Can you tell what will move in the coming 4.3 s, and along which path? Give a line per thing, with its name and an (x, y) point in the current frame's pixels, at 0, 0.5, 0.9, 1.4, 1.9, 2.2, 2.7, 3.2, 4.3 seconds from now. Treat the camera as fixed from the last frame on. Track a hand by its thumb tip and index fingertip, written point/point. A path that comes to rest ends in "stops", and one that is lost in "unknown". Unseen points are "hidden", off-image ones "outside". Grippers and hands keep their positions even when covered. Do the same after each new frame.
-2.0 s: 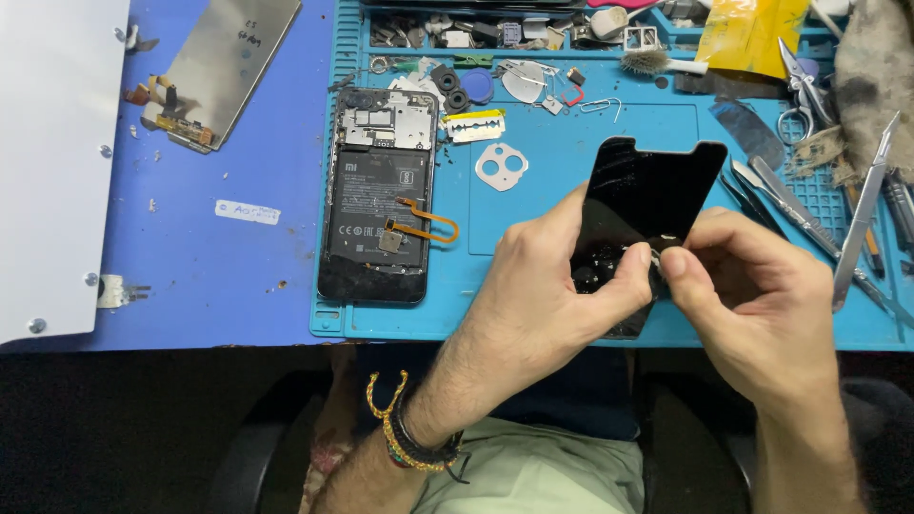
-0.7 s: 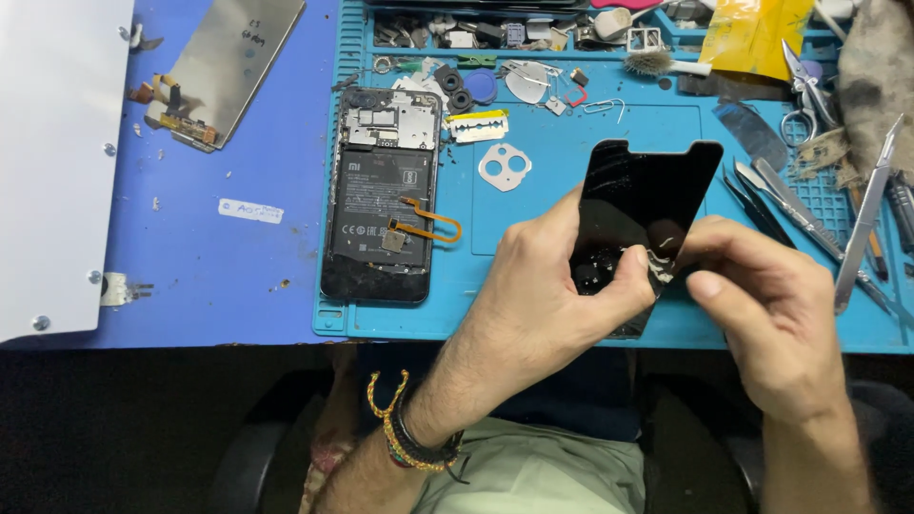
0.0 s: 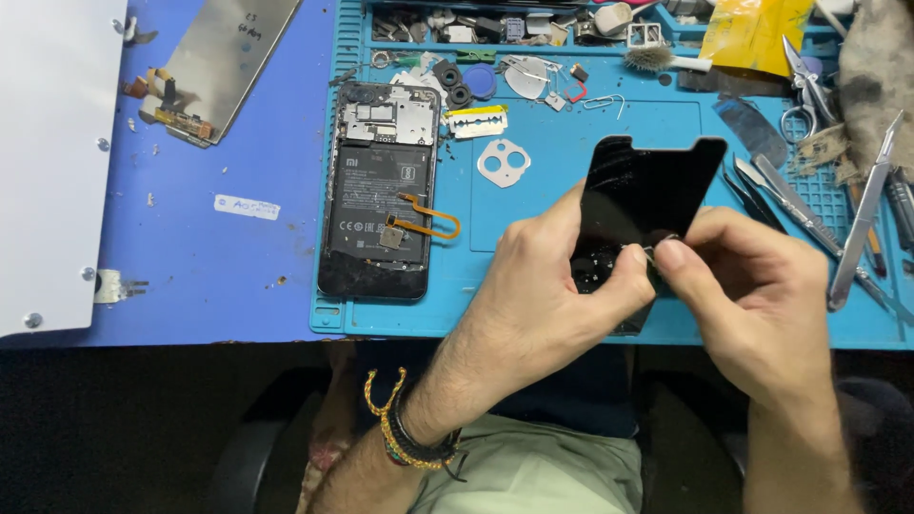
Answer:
left hand: (634, 255)/(617, 245) (638, 254)/(628, 227) (656, 260)/(642, 228) (619, 273)/(632, 214) (638, 255)/(628, 226) (649, 259)/(642, 225) (628, 283)/(632, 209) (631, 257)/(630, 217) (640, 238)/(628, 221)
right hand: (661, 246)/(666, 266) (704, 244)/(673, 243) (656, 259)/(662, 242) (659, 236)/(672, 260) (713, 231)/(675, 243) (667, 258)/(670, 244) (676, 227)/(687, 280) (682, 263)/(657, 243) (656, 269)/(643, 237)

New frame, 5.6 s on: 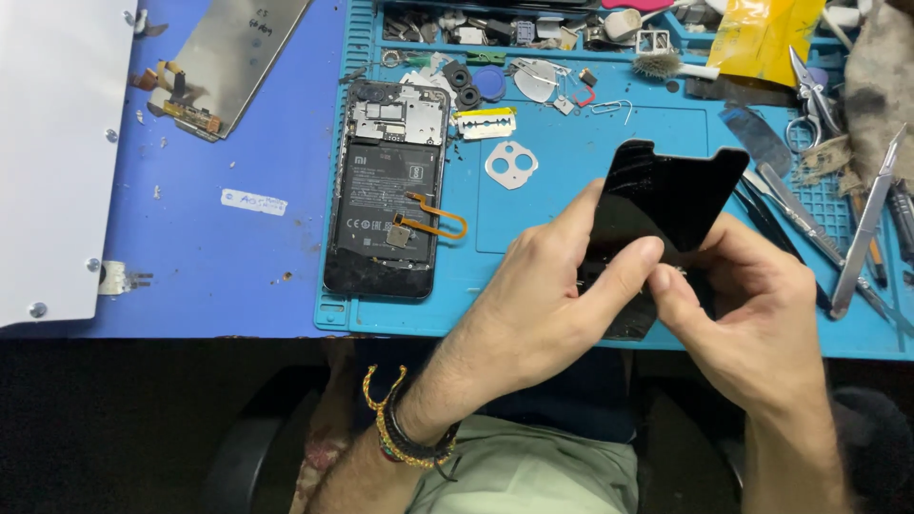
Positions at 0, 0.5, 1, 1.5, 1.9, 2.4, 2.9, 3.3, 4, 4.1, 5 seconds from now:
left hand: (647, 248)/(647, 217) (617, 262)/(628, 213) (624, 285)/(620, 215) (641, 271)/(631, 218) (634, 263)/(626, 220) (626, 281)/(630, 207) (635, 269)/(618, 214) (651, 253)/(616, 228) (642, 264)/(628, 201) (636, 267)/(626, 212) (639, 274)/(627, 223)
right hand: (652, 269)/(660, 258) (645, 252)/(653, 236) (660, 245)/(652, 231) (667, 286)/(650, 226) (648, 268)/(646, 241) (652, 255)/(668, 261) (693, 263)/(666, 252) (661, 277)/(660, 253) (695, 275)/(678, 251) (716, 245)/(692, 246) (671, 265)/(684, 276)

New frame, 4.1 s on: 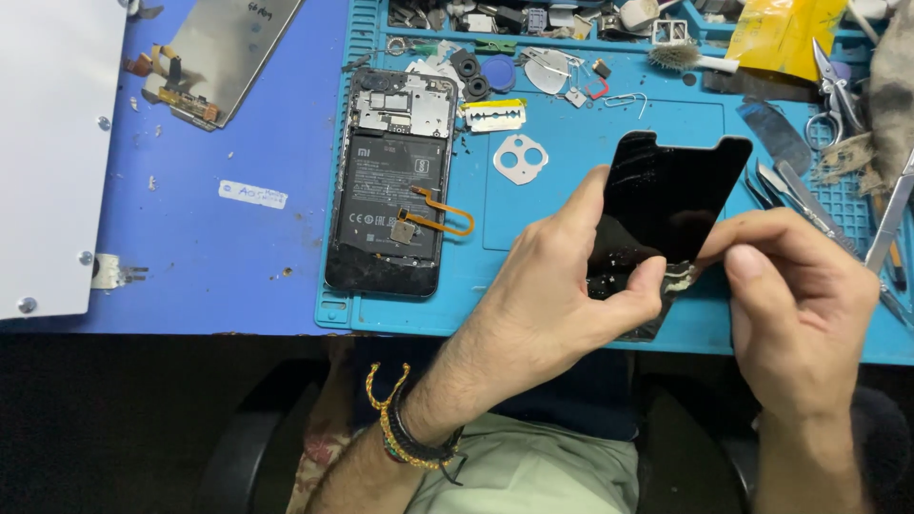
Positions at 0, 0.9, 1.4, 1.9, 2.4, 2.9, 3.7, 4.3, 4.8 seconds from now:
left hand: (653, 268)/(643, 211) (656, 275)/(644, 222) (656, 273)/(639, 222) (659, 270)/(638, 217) (657, 270)/(640, 218) (655, 272)/(643, 218) (651, 270)/(639, 226) (656, 242)/(644, 215) (653, 243)/(639, 221)
right hand: (735, 246)/(707, 246) (686, 266)/(699, 277) (684, 257)/(703, 270) (691, 255)/(698, 263) (684, 254)/(695, 265) (687, 247)/(696, 269) (688, 279)/(694, 273) (672, 279)/(681, 262) (678, 283)/(678, 258)

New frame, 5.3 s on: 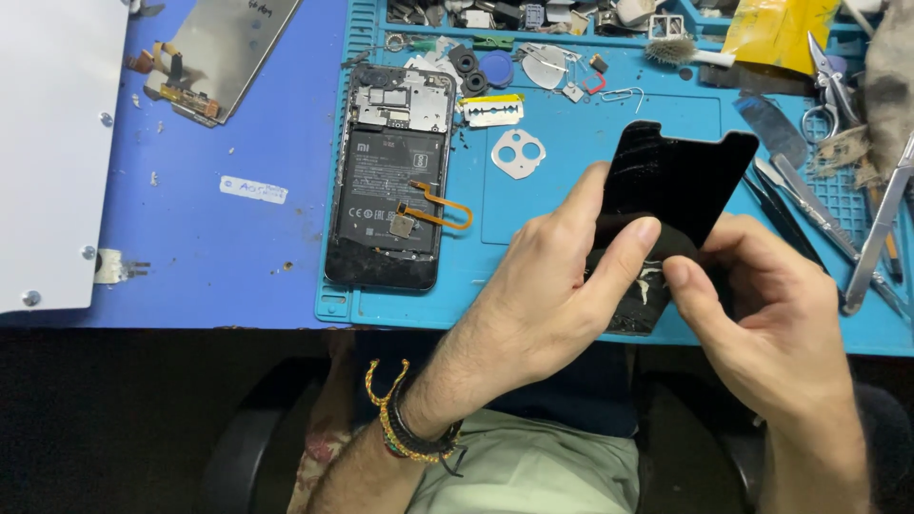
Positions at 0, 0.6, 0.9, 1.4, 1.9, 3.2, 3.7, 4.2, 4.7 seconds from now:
left hand: (651, 230)/(640, 208) (653, 247)/(637, 225) (634, 275)/(652, 214) (647, 265)/(645, 198) (667, 255)/(643, 220) (657, 244)/(644, 219) (652, 276)/(651, 213) (653, 278)/(657, 177) (655, 275)/(649, 184)
right hand: (673, 267)/(678, 258) (673, 267)/(685, 260) (671, 245)/(679, 257) (678, 275)/(670, 243) (667, 273)/(674, 264) (663, 283)/(667, 260) (677, 274)/(686, 268) (704, 253)/(701, 268) (709, 268)/(695, 274)

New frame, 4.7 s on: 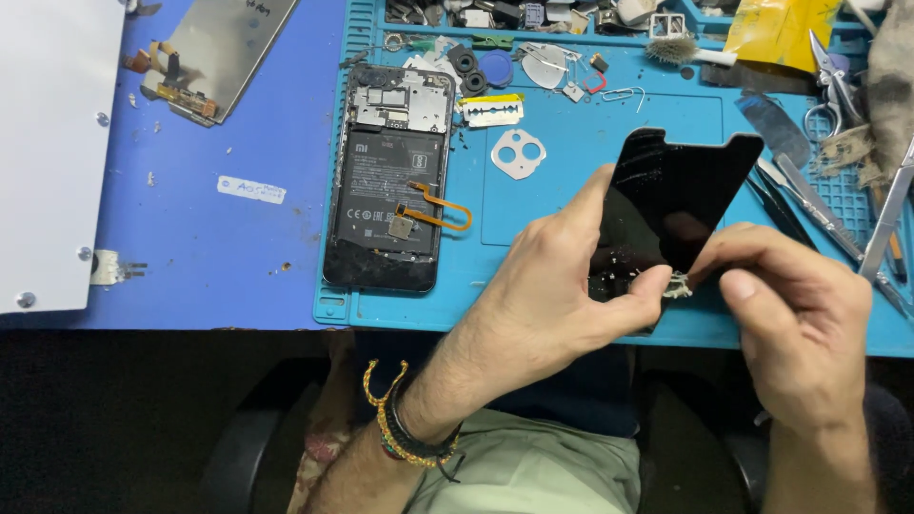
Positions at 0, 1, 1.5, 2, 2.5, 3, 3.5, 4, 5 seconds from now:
black phone display panel: (660, 223) (660, 222) (655, 192) (692, 165) (687, 166) stops
left hand: (658, 278)/(652, 186) (659, 274)/(645, 210) (643, 222)/(628, 168) (641, 221)/(648, 150) (699, 220)/(669, 186) (696, 227)/(664, 165) (701, 225)/(658, 147) (708, 212)/(663, 149) (672, 231)/(658, 178)
right hand: (712, 270)/(698, 276) (683, 279)/(687, 274) (679, 235)/(701, 238) (702, 222)/(727, 226) (695, 231)/(709, 218) (730, 205)/(717, 246) (697, 241)/(705, 240) (706, 225)/(712, 240) (707, 214)/(701, 243)

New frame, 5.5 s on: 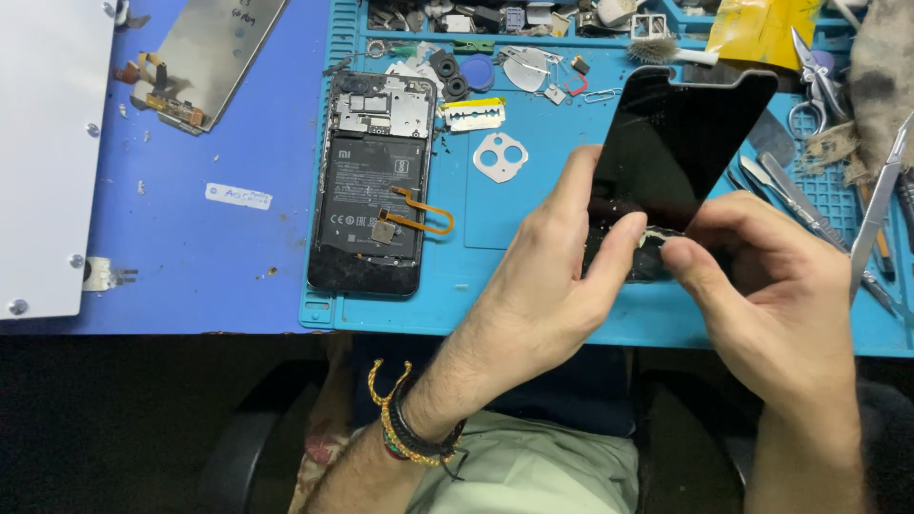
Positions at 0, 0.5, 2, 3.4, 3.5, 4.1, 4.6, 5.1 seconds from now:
left hand: (641, 223)/(629, 186) (632, 206)/(628, 191) (643, 212)/(615, 209) (633, 226)/(628, 195) (634, 230)/(622, 205) (631, 212)/(631, 200) (644, 225)/(630, 203) (632, 242)/(630, 198)
right hand: (669, 239)/(685, 237) (649, 233)/(665, 229) (655, 236)/(660, 224) (650, 248)/(657, 225) (650, 246)/(656, 229) (644, 247)/(647, 217) (670, 227)/(670, 233) (688, 214)/(694, 228)

